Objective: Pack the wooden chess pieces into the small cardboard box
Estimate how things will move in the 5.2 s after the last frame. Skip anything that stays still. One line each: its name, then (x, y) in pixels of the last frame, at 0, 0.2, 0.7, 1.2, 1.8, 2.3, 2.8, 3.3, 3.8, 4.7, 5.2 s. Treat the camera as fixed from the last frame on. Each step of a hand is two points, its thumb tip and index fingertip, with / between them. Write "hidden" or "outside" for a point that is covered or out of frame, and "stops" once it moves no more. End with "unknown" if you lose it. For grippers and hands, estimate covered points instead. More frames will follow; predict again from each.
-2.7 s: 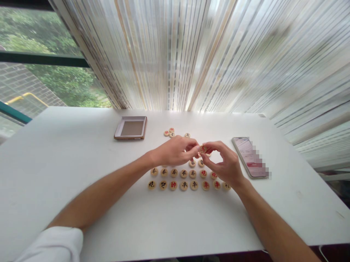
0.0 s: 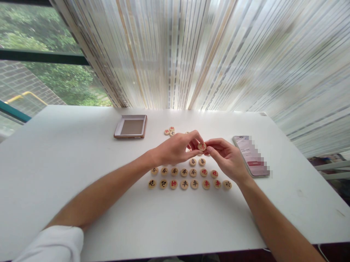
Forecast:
left hand: (203, 154)/(203, 147) (203, 154)/(203, 147) (205, 149)/(205, 143) (206, 152)/(205, 145) (211, 154)/(205, 151) (206, 149)/(208, 149) (206, 149)/(208, 143) (205, 152)/(207, 145) (205, 155)/(207, 149) (204, 152)/(206, 144) (206, 149)/(207, 143)

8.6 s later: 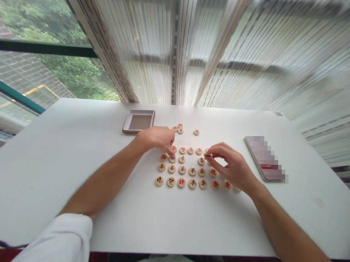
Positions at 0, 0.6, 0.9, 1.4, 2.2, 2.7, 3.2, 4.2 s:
round wooden chess piece with red character: (207, 156) (204, 156) (203, 156) (202, 154) (192, 160) stops
left hand: (176, 160)/(166, 150) (184, 156)/(170, 149) (186, 159)/(172, 150) (186, 154)/(170, 148) (187, 157)/(174, 150) (193, 151)/(192, 148) (192, 152)/(193, 152) (194, 151)/(193, 151)
right hand: (208, 158)/(206, 157) (208, 158)/(205, 156) (207, 159)/(204, 159) (206, 157)/(203, 156) (194, 158)/(193, 161) (207, 156)/(199, 155) (204, 165)/(188, 163) (215, 158)/(198, 154)

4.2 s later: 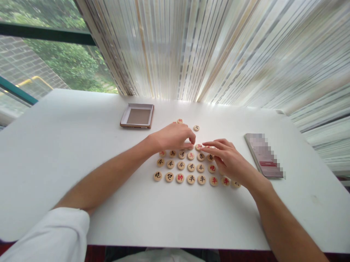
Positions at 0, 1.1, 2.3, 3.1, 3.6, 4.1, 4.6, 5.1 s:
right hand: (214, 155)/(198, 150) (217, 159)/(199, 156) (227, 162)/(209, 159) (225, 152)/(219, 147) (222, 152)/(217, 149) (226, 149)/(220, 147) (221, 167)/(228, 166) (221, 168)/(227, 167)

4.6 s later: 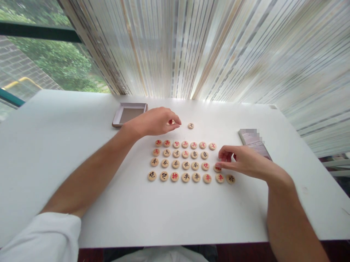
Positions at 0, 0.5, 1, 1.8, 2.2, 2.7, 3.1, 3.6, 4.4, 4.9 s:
round wooden chess piece with red character: hidden hidden hidden hidden hidden (167, 121) (168, 122) (166, 121) (171, 119) (193, 135)
left hand: (179, 126)/(180, 127) (179, 126)/(179, 127) (175, 122)/(177, 122) (173, 122)/(174, 121) (172, 122)/(173, 119) (171, 124)/(171, 121) (171, 124)/(170, 122) (168, 123)/(169, 122) (171, 122)/(173, 120) (198, 140)/(198, 137)
right hand: (216, 164)/(223, 162) (216, 165)/(222, 163) (226, 171)/(230, 168) (228, 175)/(233, 171) (218, 145)/(220, 147) (218, 140)/(217, 141) (219, 140)/(218, 141) (219, 140)/(218, 140) (229, 134)/(228, 133) (222, 137)/(219, 137)

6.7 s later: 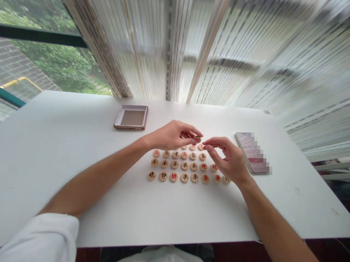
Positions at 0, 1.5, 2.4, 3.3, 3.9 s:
round wooden chess piece with red character: (198, 139) (204, 145) (205, 143) (205, 146) (213, 141)
left hand: (199, 144)/(205, 139) (202, 151)/(207, 145) (208, 150)/(208, 145) (207, 148)/(206, 148) (199, 137)/(201, 134)
right hand: (208, 148)/(207, 143) (208, 147)/(209, 144) (205, 153)/(208, 144) (205, 152)/(206, 145) (214, 144)/(212, 139)

